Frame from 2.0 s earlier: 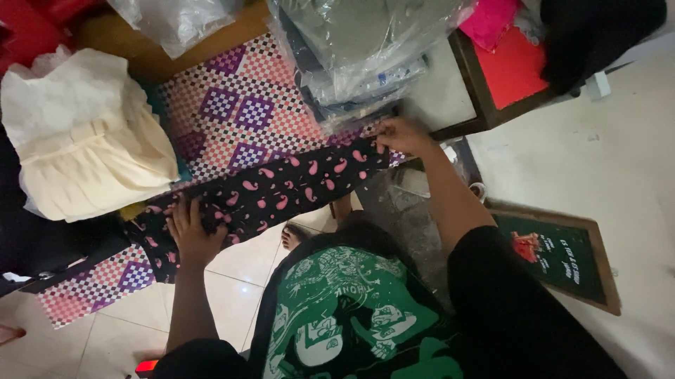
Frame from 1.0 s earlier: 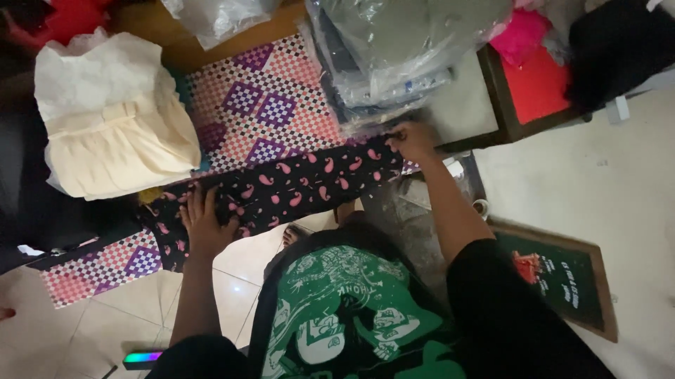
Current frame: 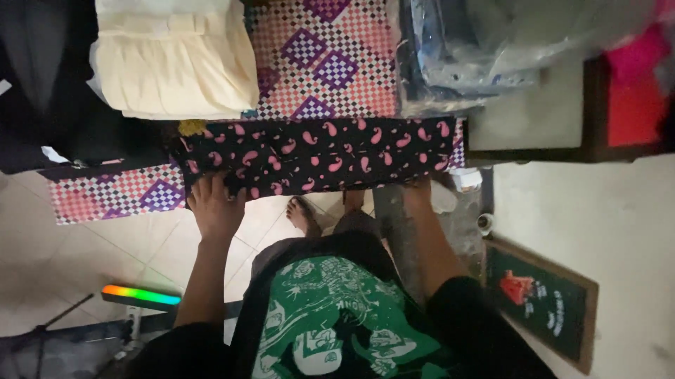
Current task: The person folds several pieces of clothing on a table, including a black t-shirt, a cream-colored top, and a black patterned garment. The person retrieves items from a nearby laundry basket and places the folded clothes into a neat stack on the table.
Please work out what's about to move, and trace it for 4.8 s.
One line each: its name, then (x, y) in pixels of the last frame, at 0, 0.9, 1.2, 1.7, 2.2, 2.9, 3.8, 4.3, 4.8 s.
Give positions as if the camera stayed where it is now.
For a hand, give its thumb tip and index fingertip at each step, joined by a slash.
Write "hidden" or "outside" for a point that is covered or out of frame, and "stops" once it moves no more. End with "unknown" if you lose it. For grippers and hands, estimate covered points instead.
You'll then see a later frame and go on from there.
left hand: (243, 191)/(224, 176) (214, 180)/(210, 184) (211, 180)/(207, 177) (224, 198)/(216, 197) (214, 218)/(199, 210) (196, 144)/(197, 135) (211, 139)/(207, 144) (213, 154)/(209, 161) (267, 164)/(263, 157)
right hand: (403, 179)/(416, 167) (432, 197)/(447, 180) (450, 168)/(450, 161) (428, 164)/(435, 160) (425, 174)/(435, 161) (448, 140)/(455, 141) (253, 132)/(261, 128) (257, 146)/(249, 138) (379, 142)/(397, 131)

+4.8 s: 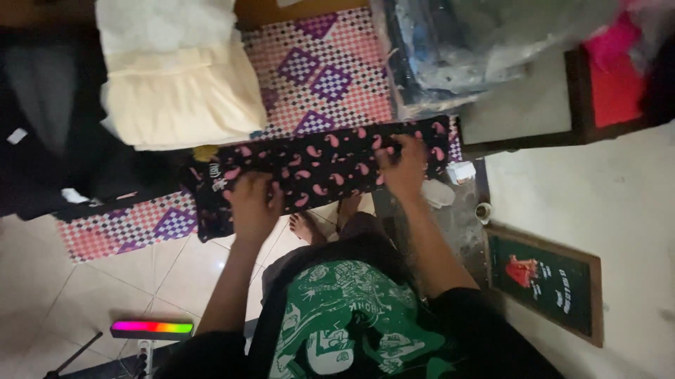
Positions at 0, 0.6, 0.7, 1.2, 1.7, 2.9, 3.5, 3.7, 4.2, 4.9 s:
black garment with pink paisley pattern: (322, 168) (343, 163) (350, 155) (296, 165) (295, 166) (307, 163) (302, 165) (287, 168) (274, 177) (322, 127)
left hand: (277, 183)/(272, 176) (335, 183)/(327, 157) (340, 175)/(331, 146) (298, 144)/(322, 138) (329, 149)/(313, 135) (369, 151)/(352, 125) (373, 123)/(358, 119) (332, 135)/(321, 128) (242, 179)/(212, 161) (273, 123)/(288, 119)
right hand: (379, 150)/(395, 138) (444, 130)/(453, 126) (454, 123)/(463, 119) (350, 175)/(357, 132) (381, 164)/(392, 140) (403, 137)/(409, 136) (358, 148)/(366, 121) (321, 169)/(330, 130) (291, 167)/(297, 142) (333, 198)/(304, 167)

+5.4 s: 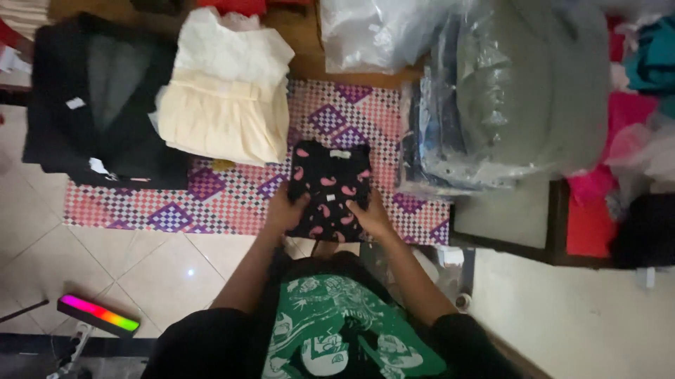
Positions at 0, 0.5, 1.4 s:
black garment with pink paisley pattern: (329, 192) (316, 154) (217, 92)
left hand: (307, 195)/(292, 183) (275, 149)/(272, 113) (175, 95)/(153, 64)
right hand: (344, 198)/(365, 185) (343, 160)/(366, 134) (267, 116)/(284, 103)

